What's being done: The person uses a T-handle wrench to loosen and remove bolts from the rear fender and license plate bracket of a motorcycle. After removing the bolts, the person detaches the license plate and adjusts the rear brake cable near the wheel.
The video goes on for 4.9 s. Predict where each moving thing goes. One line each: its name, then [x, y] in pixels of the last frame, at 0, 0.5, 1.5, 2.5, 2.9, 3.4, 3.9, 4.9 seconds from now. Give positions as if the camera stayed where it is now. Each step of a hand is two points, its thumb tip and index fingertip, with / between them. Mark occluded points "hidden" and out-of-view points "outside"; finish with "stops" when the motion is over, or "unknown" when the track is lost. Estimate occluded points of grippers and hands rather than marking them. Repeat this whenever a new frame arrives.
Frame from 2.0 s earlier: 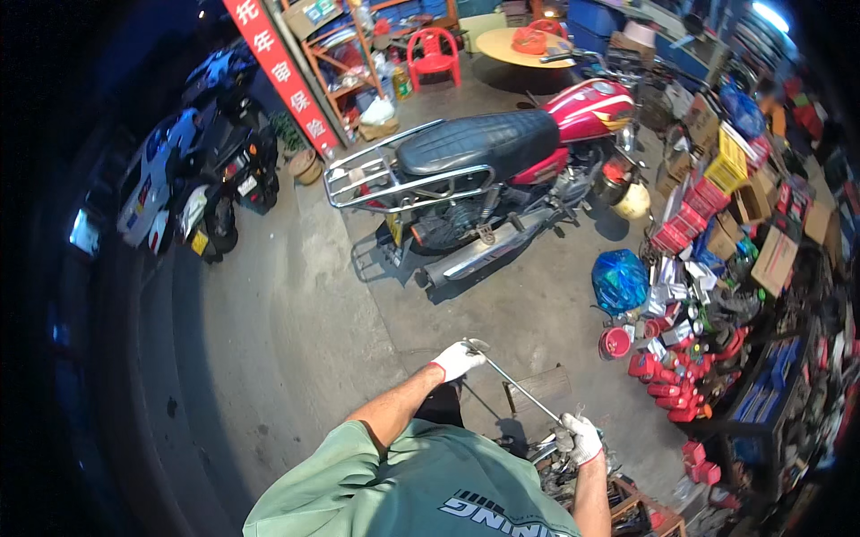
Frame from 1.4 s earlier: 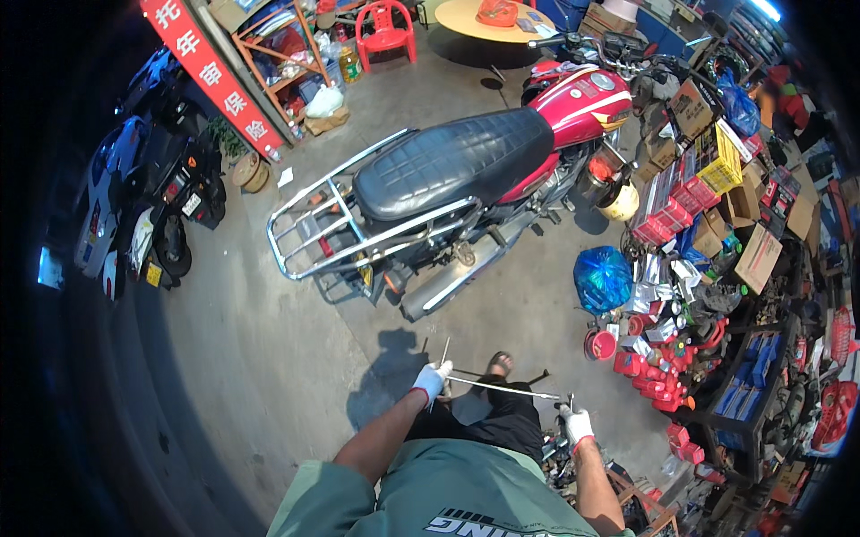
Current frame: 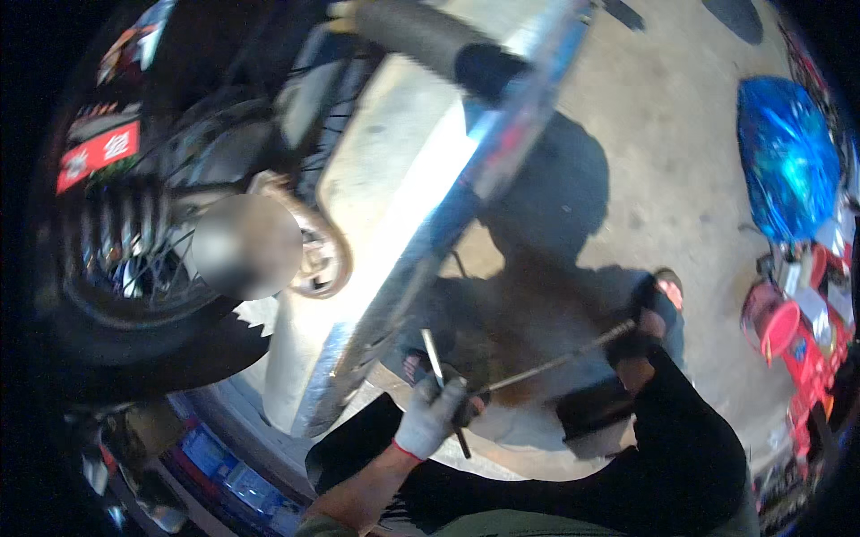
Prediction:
T-handle socket wrench: [537, 369] [488, 446] [284, 403] [261, 324] [277, 284] [301, 282] [290, 285] [282, 280]
small silver spanner: hidden hidden [519, 316] [476, 384] stops
left hand: [461, 378]/[462, 382] [459, 451]/[453, 433] [265, 436]/[280, 432] [236, 356]/[248, 347] [250, 320]/[255, 302] [301, 330]/[306, 320] [270, 332]/[281, 325] [261, 327]/[273, 321]
right hand: [637, 355]/[649, 357] [645, 315]/[655, 315] [548, 312]/[548, 293] [439, 347]/[438, 338] [432, 355]/[433, 346] [388, 429]/[389, 411] [359, 449]/[359, 431] [378, 440]/[383, 422]

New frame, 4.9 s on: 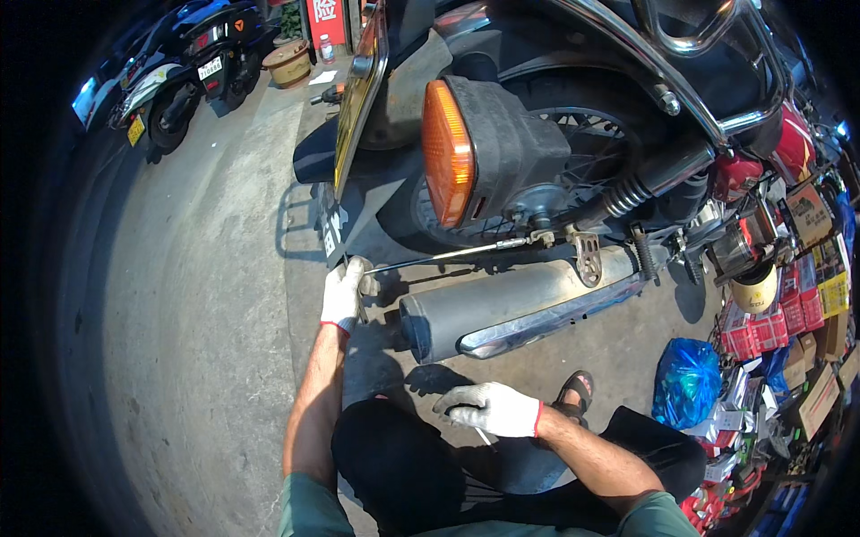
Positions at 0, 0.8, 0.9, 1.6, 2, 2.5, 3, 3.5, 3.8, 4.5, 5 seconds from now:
T-handle socket wrench: [437, 258] [428, 259] [431, 256] [428, 262] [418, 269] [433, 264] [433, 262] [423, 261] [419, 266] [422, 268] [435, 259]
left hand: [358, 261]/[368, 269] [362, 252]/[376, 260] [366, 250]/[371, 258] [362, 280]/[362, 270] [362, 277]/[358, 267] [367, 280]/[366, 272] [366, 268]/[370, 274] [364, 285]/[361, 259] [365, 282]/[367, 278] [360, 284]/[359, 288] [359, 273]/[364, 267]
right hand: [452, 415]/[443, 408] [473, 264]/[463, 255] [472, 255]/[466, 245] [466, 254]/[464, 255] [459, 256]/[458, 256] [354, 228]/[354, 245] [352, 240]/[351, 247] [437, 261]/[435, 256] [434, 266]/[435, 262] [365, 258]/[355, 251] [352, 251]/[338, 243]

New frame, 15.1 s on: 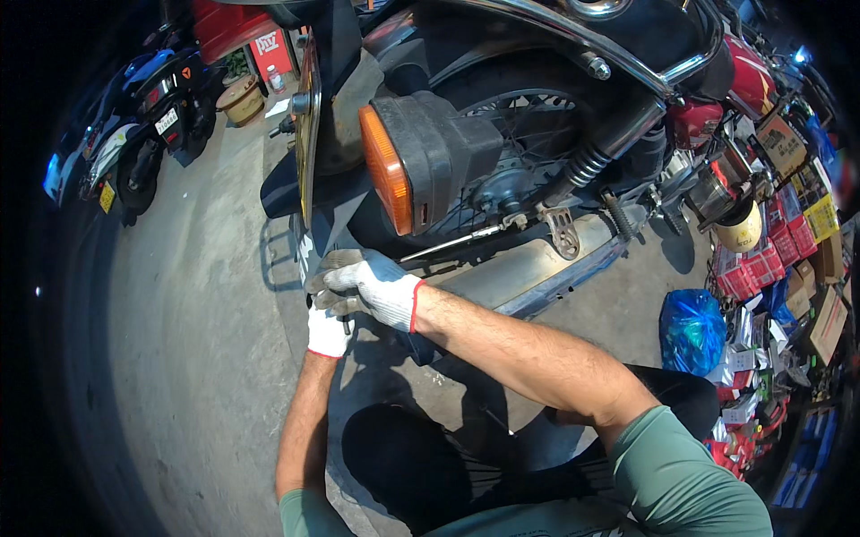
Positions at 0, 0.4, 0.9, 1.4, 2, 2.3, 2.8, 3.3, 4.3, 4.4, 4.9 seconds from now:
T-handle socket wrench: [410, 258] [422, 260] [417, 260] [414, 260] [414, 260] [415, 262] [401, 272] [400, 273] [424, 261] [420, 259] [416, 261]
left hand: [351, 303]/[350, 294] [336, 277]/[344, 265] [333, 294]/[337, 289] [335, 289]/[341, 288] [339, 280]/[343, 267] [333, 282]/[345, 273] [339, 273]/[354, 289] [358, 297]/[358, 280] [362, 281]/[354, 263] [360, 278]/[356, 263] [338, 272]/[352, 279]
right hand: [328, 279]/[316, 272] [332, 275]/[321, 272] [328, 272]/[316, 275] [328, 274]/[317, 271] [330, 273]/[321, 265] [338, 275]/[331, 261] [406, 271]/[408, 269] [410, 266]/[412, 265] [325, 279]/[321, 273] [327, 279]/[324, 272] [342, 279]/[338, 272]

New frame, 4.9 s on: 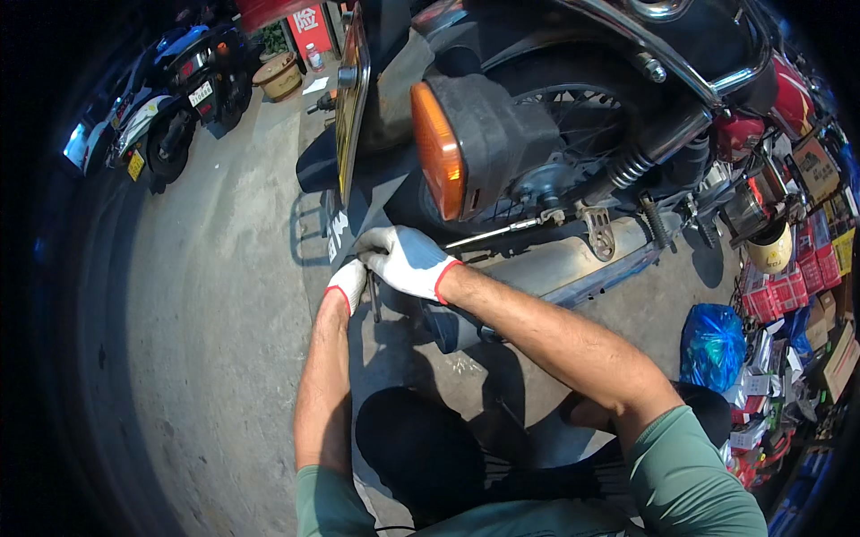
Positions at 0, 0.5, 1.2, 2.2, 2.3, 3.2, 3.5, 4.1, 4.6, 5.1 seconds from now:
left hand: [368, 252]/[381, 260] [386, 279]/[385, 260] [384, 265]/[379, 253] [366, 265]/[365, 255] [366, 266]/[363, 250] [366, 247]/[373, 241] [360, 248]/[372, 251] [377, 269]/[369, 253] [381, 248]/[389, 261] [364, 248]/[378, 246]
right hand: [372, 260]/[368, 252] [420, 270]/[424, 269] [354, 261]/[345, 256] [407, 273]/[410, 270] [406, 274]/[409, 270] [344, 255]/[351, 255] [389, 255]/[392, 246] [407, 276]/[413, 267] [394, 257]/[399, 250] [363, 251]/[369, 248]

